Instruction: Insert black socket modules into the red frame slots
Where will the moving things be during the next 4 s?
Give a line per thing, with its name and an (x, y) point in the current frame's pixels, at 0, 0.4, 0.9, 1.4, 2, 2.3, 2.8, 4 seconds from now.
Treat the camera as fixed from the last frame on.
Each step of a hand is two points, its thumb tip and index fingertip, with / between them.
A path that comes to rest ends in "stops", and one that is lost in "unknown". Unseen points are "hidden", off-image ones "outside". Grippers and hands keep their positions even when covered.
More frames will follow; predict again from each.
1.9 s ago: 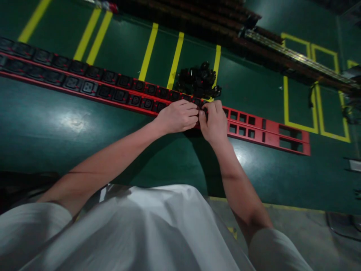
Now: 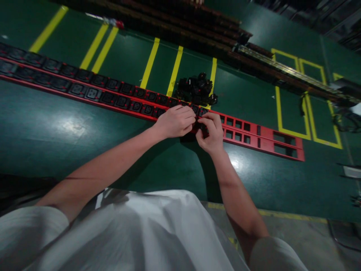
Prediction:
black socket module: (213, 99) (213, 99) (213, 99) (213, 99) (214, 100) (225, 106) (220, 110) (214, 116)
left hand: (192, 122)/(192, 123) (192, 122)/(193, 123) (192, 122)/(193, 122) (195, 123)/(195, 122) (197, 128)/(202, 122) stops
right hand: (200, 131)/(197, 122) (203, 132)/(198, 120) (203, 132)/(198, 127) (201, 128)/(198, 128) (214, 104)/(213, 95) (227, 107)/(223, 99) (218, 110)/(215, 104) (210, 117)/(208, 108)

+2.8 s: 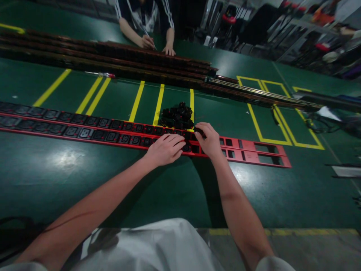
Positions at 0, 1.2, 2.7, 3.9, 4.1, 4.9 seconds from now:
black socket module: hidden (188, 124) (188, 124) (200, 129) (201, 128) (205, 128)
right hand: (198, 132)/(194, 127) (193, 138)/(189, 131) (188, 138)/(185, 126) (202, 131)/(198, 123) (202, 131)/(198, 124) (204, 132)/(202, 121)

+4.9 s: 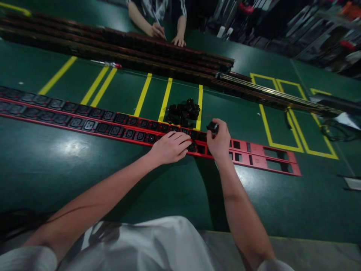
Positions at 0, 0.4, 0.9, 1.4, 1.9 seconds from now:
black socket module: (213, 127) (209, 127) (208, 128) (211, 132) (211, 134)
right hand: (212, 131)/(211, 120) (212, 131)/(205, 122) (212, 128)/(205, 122) (216, 130)/(208, 127) (216, 131)/(209, 130)

